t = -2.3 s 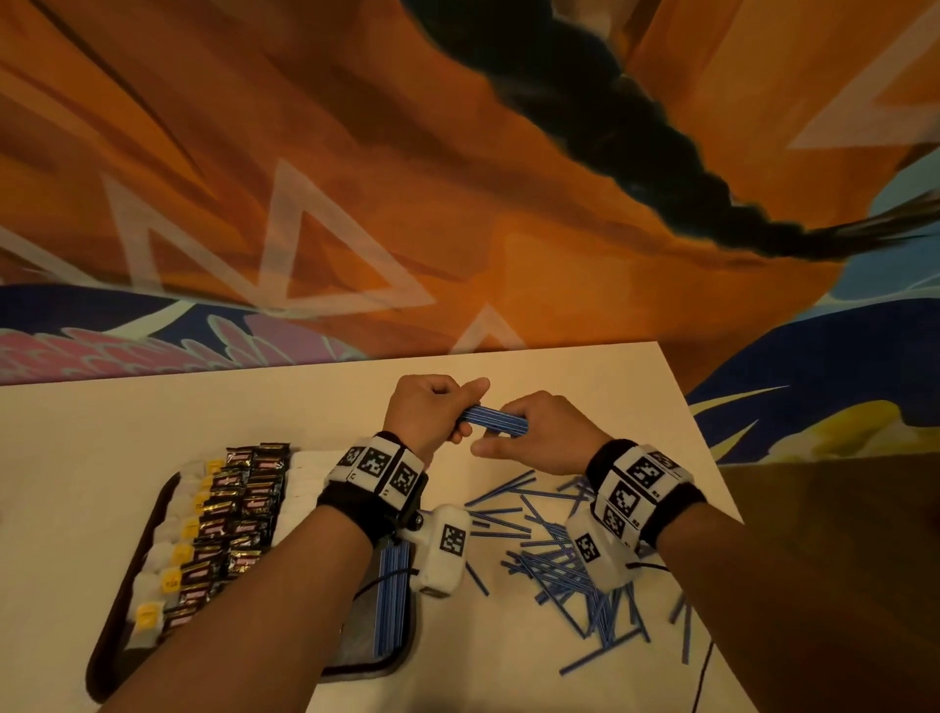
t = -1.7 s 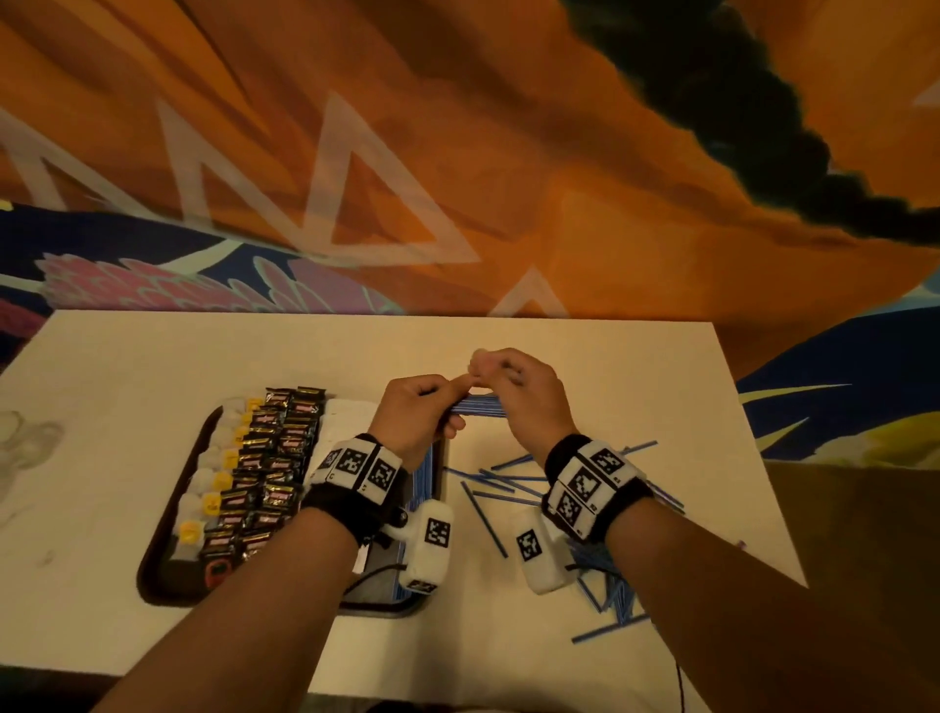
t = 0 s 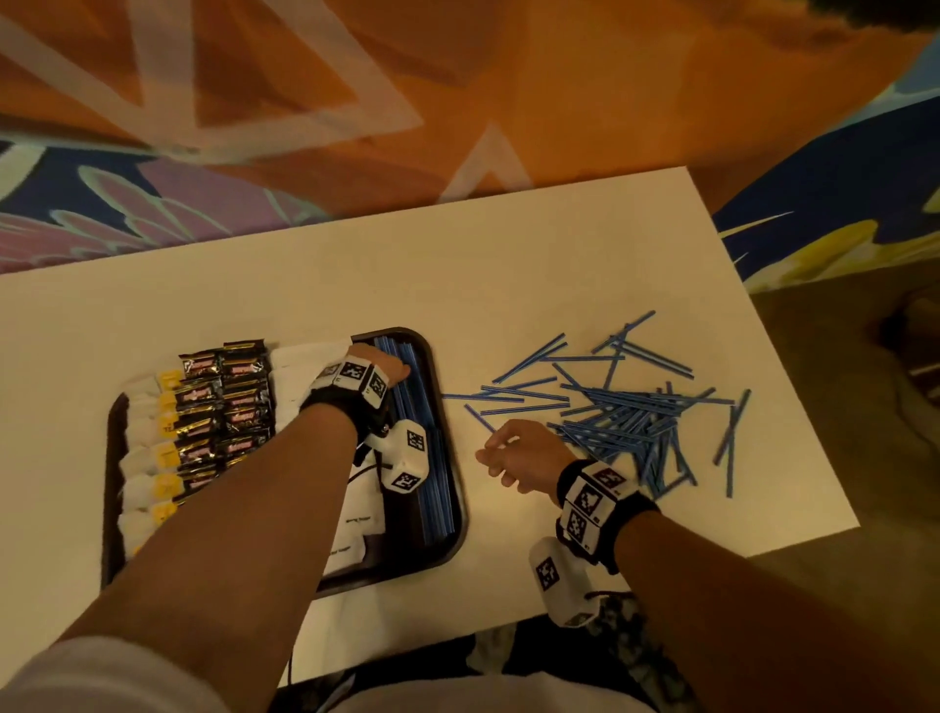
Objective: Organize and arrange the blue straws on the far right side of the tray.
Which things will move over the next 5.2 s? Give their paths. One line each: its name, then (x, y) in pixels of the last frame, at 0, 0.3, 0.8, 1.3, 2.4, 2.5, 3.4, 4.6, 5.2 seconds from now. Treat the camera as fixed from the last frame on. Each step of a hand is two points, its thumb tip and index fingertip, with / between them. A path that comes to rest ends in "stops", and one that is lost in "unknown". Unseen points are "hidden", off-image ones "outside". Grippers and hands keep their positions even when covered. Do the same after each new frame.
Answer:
bundle of blue straws: (614, 422) (614, 422) (614, 422) (614, 422) (658, 413) (658, 411) (644, 365) (638, 308) (639, 344)
left hand: (398, 349)/(378, 363) (406, 367)/(381, 378) (417, 385)/(387, 356) (412, 389)/(396, 362) (643, 431)/(627, 379) (650, 433)/(617, 383) (622, 378)/(618, 381) (639, 271)/(624, 321) (607, 332)/(595, 350)
right hand: (476, 451)/(489, 449) (494, 454)/(502, 450) (502, 463)/(509, 458) (525, 472)/(532, 467) (705, 495)/(711, 492) (703, 492)/(709, 488) (705, 454)/(703, 448) (632, 329)/(583, 363) (623, 246)/(591, 252)

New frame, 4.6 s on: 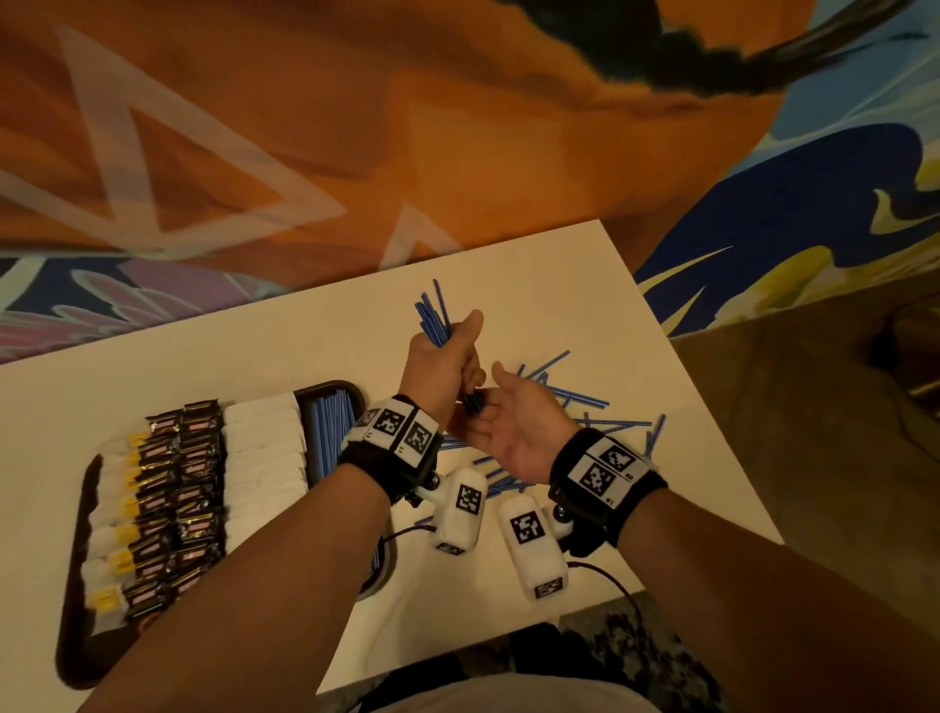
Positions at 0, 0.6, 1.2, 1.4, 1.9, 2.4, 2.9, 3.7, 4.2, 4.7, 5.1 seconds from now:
bundle of blue straws: (445, 345) (440, 375) (456, 431) (454, 420) (443, 413) (335, 452) (281, 510) (311, 519) (327, 522) hidden hidden
left hand: (478, 315)/(460, 357) (459, 368)/(452, 384) (471, 443)/(465, 418) (458, 381)/(453, 410) (437, 373)/(439, 407) (319, 445)/(344, 451) (313, 502)/(326, 492) (329, 523)/(316, 533) (347, 528)/(319, 527) (446, 474)/(428, 440) (542, 450)/(502, 412)
right hand: (491, 364)/(456, 397) (424, 298)/(421, 304) (479, 435)/(483, 415) (491, 427)/(489, 416) (449, 368)/(447, 393) (364, 477)/(370, 489) (323, 547)/(325, 526) (398, 562)/(409, 554) (421, 554)/(430, 541) (513, 526)/(516, 514) (644, 474)/(665, 451)

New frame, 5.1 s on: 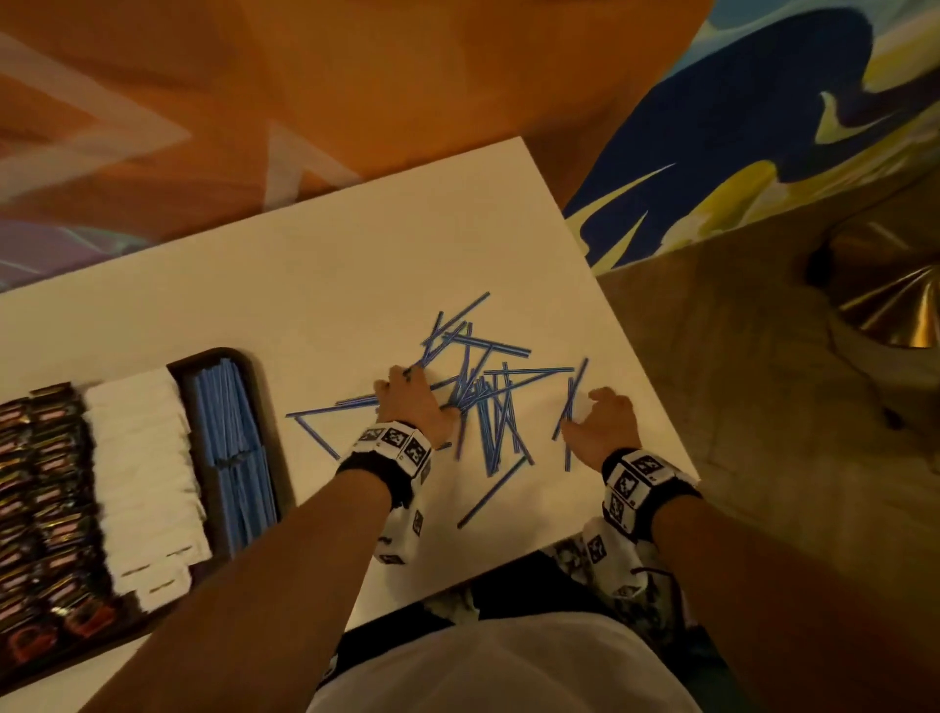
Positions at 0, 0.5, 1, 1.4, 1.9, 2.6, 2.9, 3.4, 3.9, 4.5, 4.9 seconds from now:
bundle of blue straws: (473, 391) (473, 387) (467, 360) (460, 348) (435, 338) (429, 328) (435, 298) (352, 229) (340, 204) (329, 215) (335, 240)
left hand: (457, 407)/(415, 369) (494, 418)/(433, 357) (454, 396)/(438, 364) (441, 369)/(432, 360) (428, 357)/(420, 363) (447, 339)/(426, 365) (465, 308)/(439, 327) (380, 188)/(368, 245) (386, 164)/(370, 228) (381, 200)/(401, 247) (393, 235)/(380, 285)
right hand: (563, 424)/(588, 397) (497, 415)/(493, 390) (541, 384)/(526, 377) (541, 376)/(526, 371) (528, 375)/(512, 370) (462, 248)/(456, 242) (422, 235)/(407, 239) (422, 181)/(423, 200) (422, 266)/(387, 317) (393, 198)/(349, 263) (345, 156)/(345, 195)

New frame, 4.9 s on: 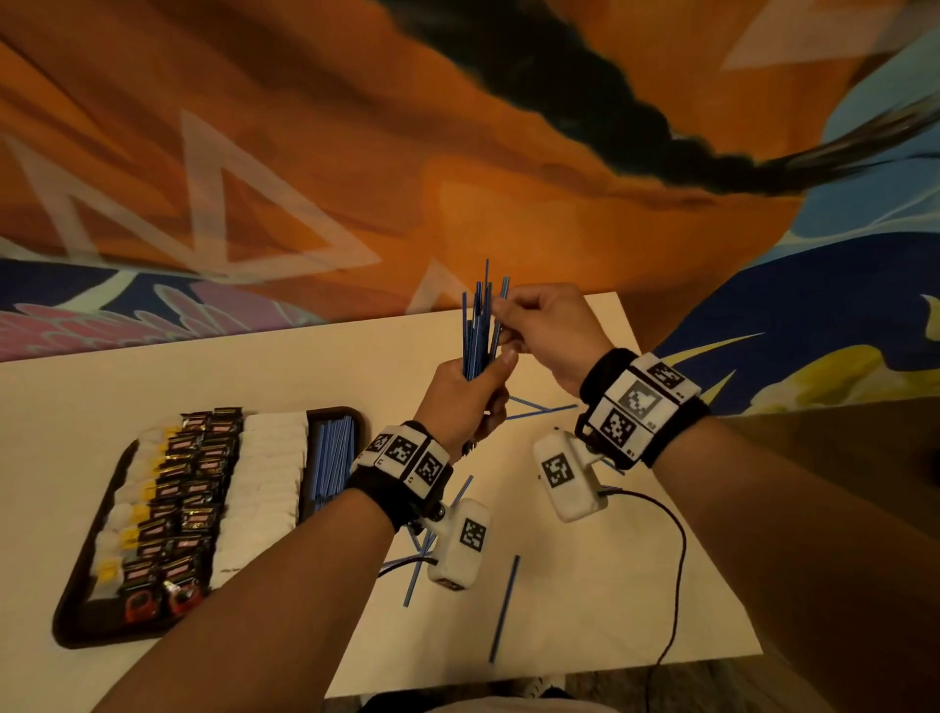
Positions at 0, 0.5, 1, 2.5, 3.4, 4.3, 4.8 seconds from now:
bundle of blue straws: (477, 350) (468, 372) (388, 336) (395, 383) (328, 421) (303, 474) (315, 441)
left hand: (510, 352)/(494, 383) (497, 379)/(461, 397) (424, 317)/(414, 364) (388, 349)/(390, 373) (339, 384)/(313, 408) (309, 456)/(312, 463) (328, 438)/(302, 447)
right hand: (492, 300)/(486, 323) (449, 303)/(464, 343) (460, 330)/(438, 371) (425, 393)/(424, 389) (323, 461)/(341, 471) (288, 526)/(288, 526) (347, 519)/(361, 516)

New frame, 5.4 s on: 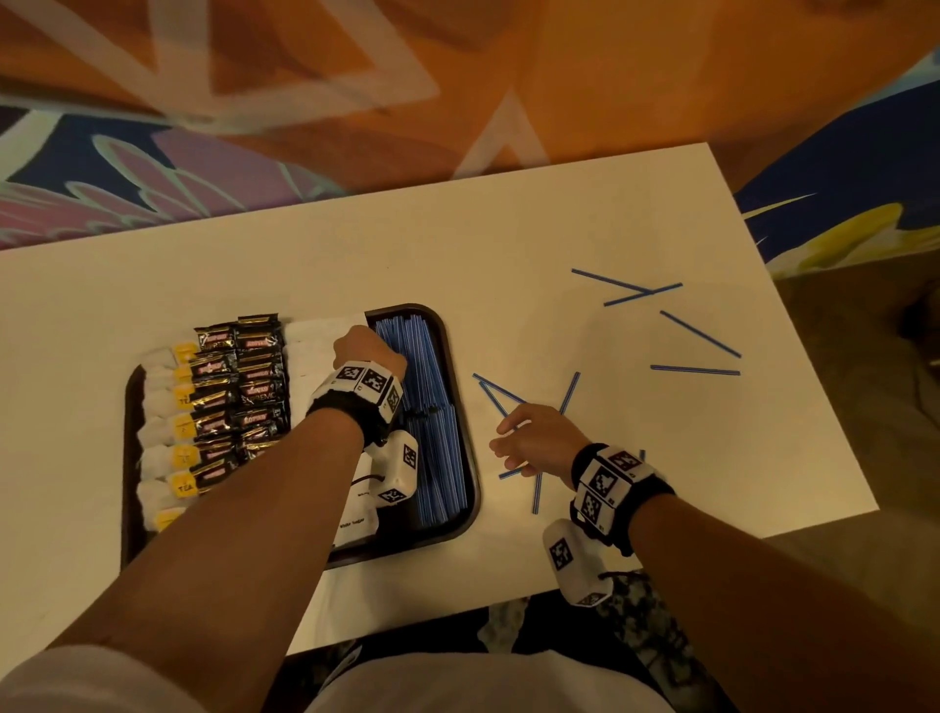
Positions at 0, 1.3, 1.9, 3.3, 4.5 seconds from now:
small bunch of blue straws: (526, 407) (543, 432) (540, 411) (591, 276) (573, 312)
few blue straws: hidden (653, 437) (684, 354) (679, 298) (684, 292)
left hand: (395, 359)/(383, 365) (565, 462)/(535, 430) (546, 426)/(534, 417) (622, 266)/(601, 280) (602, 305)/(617, 311)
right hand: (490, 444)/(500, 434) (659, 449)/(660, 437) (685, 376)/(686, 364) (691, 314)/(683, 307) (663, 287)/(655, 305)

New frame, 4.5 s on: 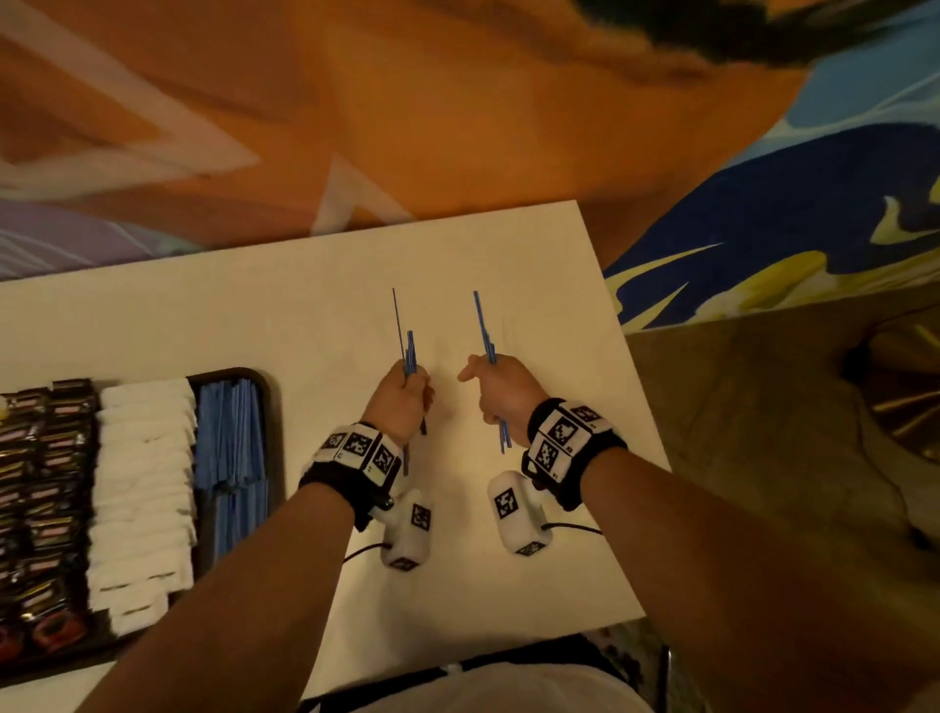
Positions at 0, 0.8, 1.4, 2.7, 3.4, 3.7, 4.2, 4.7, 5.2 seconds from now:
small bunch of blue straws: (411, 375) (235, 455) (183, 477) (227, 477) (188, 384) (208, 400) (232, 445) (191, 515) (179, 574)
few blue straws: (492, 365) (247, 406) (289, 361) hidden hidden hidden hidden hidden hidden
left hand: (418, 374)/(428, 383) (242, 437)/(233, 467) (200, 477)/(177, 508) (243, 418)/(221, 450) (198, 351)/(195, 363) (224, 373)/(230, 393) (245, 441)/(228, 468) (157, 479)/(160, 534) (172, 551)/(182, 588)
right hand: (471, 359)/(461, 378) (215, 384)/(224, 406) (280, 340)/(235, 385) (168, 351)/(161, 336) (279, 385)/(256, 436) (256, 341)/(258, 398) (209, 444)/(207, 409) (221, 521)/(241, 513) (175, 561)/(186, 560)

